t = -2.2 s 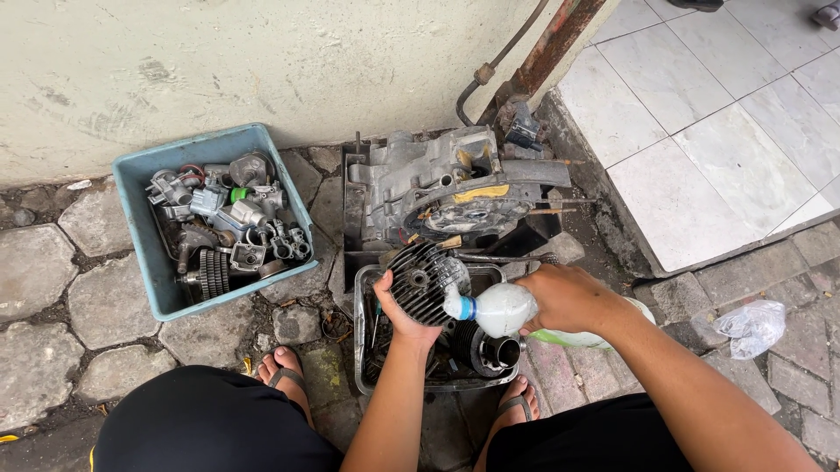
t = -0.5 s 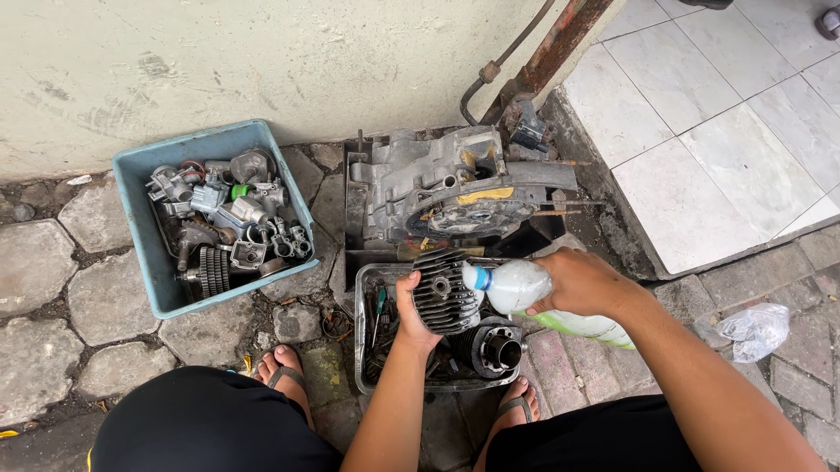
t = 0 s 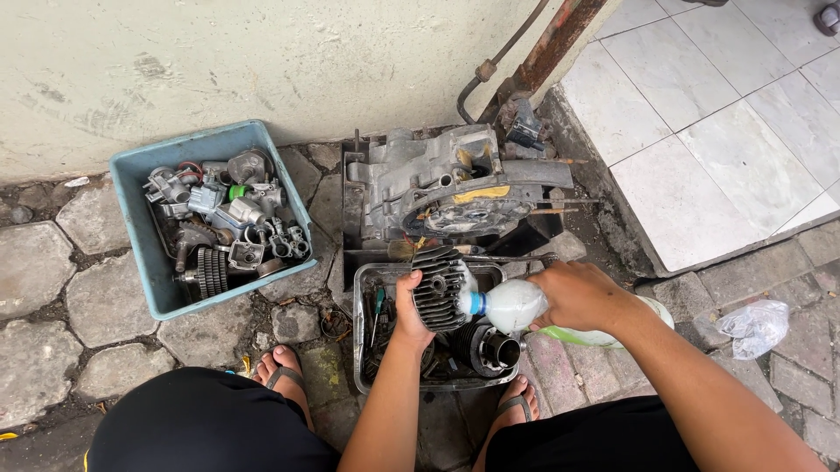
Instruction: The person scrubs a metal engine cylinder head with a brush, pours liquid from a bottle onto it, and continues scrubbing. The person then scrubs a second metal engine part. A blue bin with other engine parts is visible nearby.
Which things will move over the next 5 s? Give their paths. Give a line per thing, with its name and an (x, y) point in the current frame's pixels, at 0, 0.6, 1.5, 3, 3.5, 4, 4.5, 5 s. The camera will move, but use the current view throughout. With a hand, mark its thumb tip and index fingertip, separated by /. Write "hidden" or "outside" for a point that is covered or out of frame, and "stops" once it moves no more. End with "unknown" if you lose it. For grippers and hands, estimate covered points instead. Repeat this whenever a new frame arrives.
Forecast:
finned metal cylinder head: (441, 288) (443, 292) (445, 297) (454, 303) (445, 296) (433, 291) (444, 292) (466, 295)
plastic soap bottle with blue cap: (564, 313) (556, 299) (559, 305) (564, 299) (559, 303) (538, 303) (583, 278) (577, 276)
left hand: (414, 272)/(441, 260) (417, 267)/(446, 256) (429, 268)/(440, 278) (438, 275)/(439, 293) (420, 273)/(447, 267) (391, 275)/(428, 253) (405, 272)/(441, 249) (429, 277)/(463, 259)
right hand: (527, 329)/(533, 302) (524, 304)/(534, 279) (523, 307)/(536, 284) (530, 294)/(544, 274) (527, 307)/(539, 288) (537, 321)/(536, 292) (568, 296)/(582, 266) (566, 298)/(585, 273)

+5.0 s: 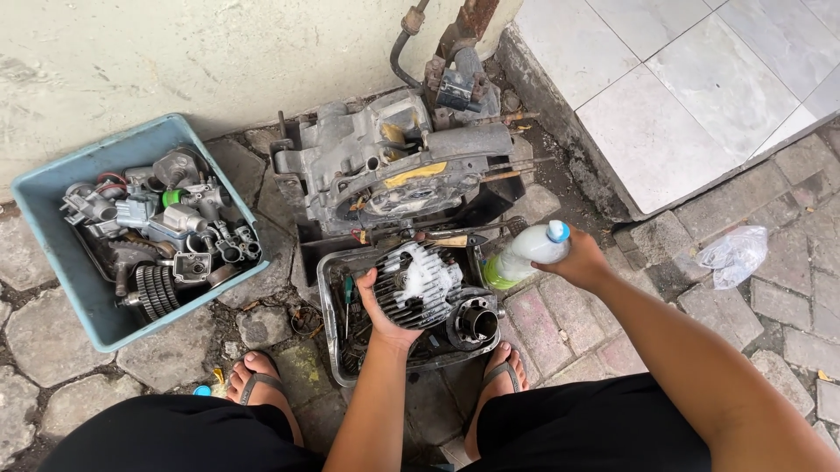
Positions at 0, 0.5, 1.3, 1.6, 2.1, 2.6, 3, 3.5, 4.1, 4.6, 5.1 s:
finned metal cylinder head: (417, 285) (410, 279) (404, 298) (393, 304) (368, 286) (394, 278) (396, 282) (402, 287) (417, 285) (396, 283) (387, 280)
plastic soap bottle with blue cap: (525, 254) (516, 261) (462, 315) stops
paintbrush with black-tipped wooden handle: (457, 241) (457, 241) (442, 240) (435, 230) (431, 274) (437, 274) (451, 266) (451, 289) (491, 244) (484, 248) (484, 233)
left hand: (372, 273)/(411, 245) (364, 261)/(407, 231) (340, 276)/(388, 234) (324, 285)/(380, 236) (320, 280)/(355, 222) (352, 265)/(386, 223) (359, 264)/(395, 222) (363, 267)/(401, 228) (370, 274)/(409, 221) (349, 272)/(397, 218) (342, 272)/(388, 221)
right hand: (531, 266)/(550, 235) (528, 279)/(537, 248) (473, 278)/(476, 244) (432, 241)/(427, 234) (410, 290)/(401, 282) (416, 286)/(414, 284) (434, 278)/(425, 263) (429, 301)/(433, 306) (487, 233)/(480, 250) (480, 237)/(471, 251) (480, 223)/(474, 234)

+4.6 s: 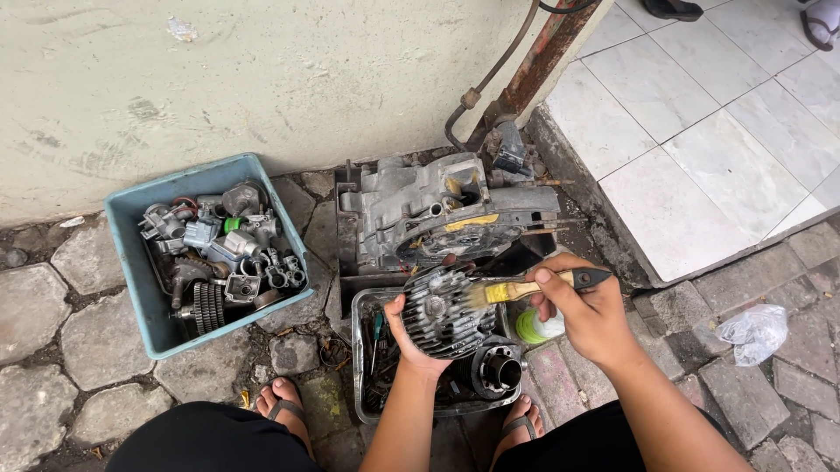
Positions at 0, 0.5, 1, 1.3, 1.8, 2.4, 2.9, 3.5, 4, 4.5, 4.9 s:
finned metal cylinder head: (446, 313) (438, 310) (444, 318) (445, 323) (449, 323) (449, 319) (441, 306) (439, 306) (444, 309) (432, 303) (434, 303)
paintbrush with black-tipped wooden handle: (535, 287) (534, 275) (530, 280) (545, 278) (544, 279) (535, 283) (526, 301) (519, 300) (522, 306) stops
left hand: (407, 298)/(451, 256) (401, 298)/(442, 258) (392, 307)/(433, 268) (392, 305)/(433, 267) (391, 304)/(432, 268) (391, 306)/(429, 271) (390, 303)/(428, 269) (389, 306)/(425, 273) (385, 309)/(421, 278) stops
right hand: (540, 274)/(528, 286) (538, 263)/(530, 273) (540, 266)/(531, 277) (554, 265)/(543, 274) (551, 269)/(540, 280) (542, 271)/(530, 279) (529, 292)/(520, 304) (516, 291)/(502, 299) (517, 297)/(508, 309) stops

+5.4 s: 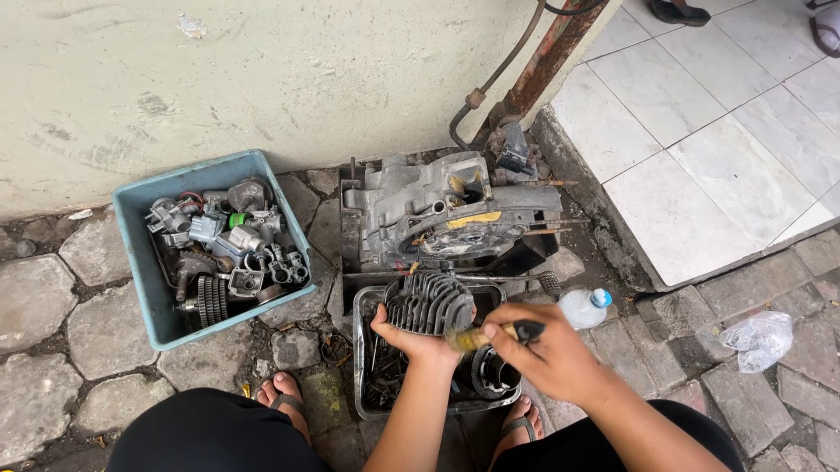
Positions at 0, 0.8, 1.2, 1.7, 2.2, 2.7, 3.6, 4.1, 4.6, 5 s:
finned metal cylinder head: (430, 304) (430, 301) (446, 305) (448, 305) (436, 306) (437, 306) (442, 303) (456, 307) stops
paintbrush with black-tipped wooden handle: (493, 336) (534, 298) (531, 305) (552, 286) (553, 285) (553, 288) (542, 305) (519, 318) (518, 316) (518, 307)
left hand: (390, 331)/(417, 304) (374, 306)/(406, 273) (386, 303)/(416, 270) (391, 301)/(419, 266) (389, 301)/(417, 264) (395, 301)/(423, 262) (406, 293)/(430, 253) (423, 298)/(443, 263) (412, 294)/(435, 272) (418, 294)/(439, 277)
right hand: (487, 324)/(476, 335) (545, 287)/(530, 297) (522, 292)/(515, 301) (557, 277)/(547, 289) (560, 271)/(549, 284) (564, 274)/(553, 285) (556, 301)/(539, 303) (510, 315)/(514, 324) (512, 302)/(502, 316) (520, 296)/(509, 304)

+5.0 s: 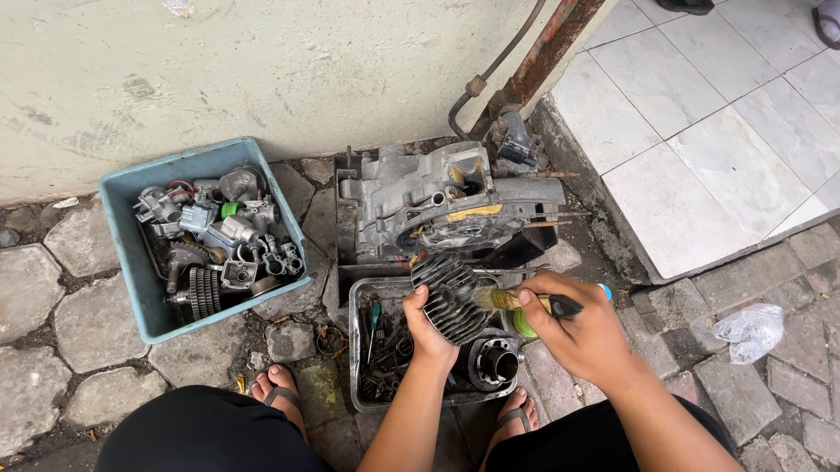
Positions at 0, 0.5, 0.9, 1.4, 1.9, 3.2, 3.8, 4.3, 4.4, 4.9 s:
paintbrush with black-tipped wooden handle: (524, 302) (502, 321) (495, 318) (496, 320) (488, 322) (483, 333) (493, 318) (497, 318) (484, 334) (513, 292)
left hand: (418, 287)/(439, 269) (422, 286)/(415, 268) (414, 285)/(402, 267) (420, 288)/(403, 266) (418, 288)/(404, 267) (431, 298)/(421, 271) stops
right hand: (525, 291)/(514, 299) (496, 320)/(491, 321) (486, 324)/(479, 323) (485, 324)/(483, 326) (477, 324)/(473, 328) (471, 335)/(471, 332) (481, 317)/(482, 318) (485, 317)/(483, 316) (474, 334)/(469, 344) (512, 282)/(499, 290)

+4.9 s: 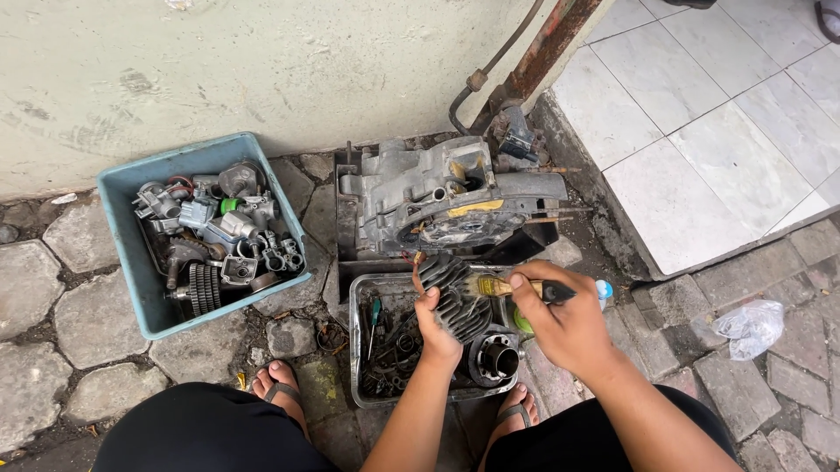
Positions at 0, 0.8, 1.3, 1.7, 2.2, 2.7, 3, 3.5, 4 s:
finned metal cylinder head: (454, 298) (460, 297) (460, 297) (461, 297) (472, 307) stops
paintbrush with black-tipped wooden handle: (518, 288) (496, 306) (489, 311) (504, 301) (529, 287) (541, 269) (545, 272) (560, 285) (533, 289)
left hand: (436, 294)/(420, 265) (436, 289)/(436, 253) (434, 290)/(437, 258) (430, 290)/(442, 270) (437, 289)/(462, 249) (432, 288)/(464, 267) (420, 284)/(455, 259) (424, 287)/(458, 257) (434, 292)/(468, 253)
right hand: (518, 278)/(504, 287) (487, 308)/(482, 311) (482, 313)/(474, 315) (496, 299)/(484, 303) (527, 276)/(519, 284) (538, 259)/(529, 266) (537, 260)/(527, 268) (565, 272)/(550, 287) (534, 274)/(525, 290)

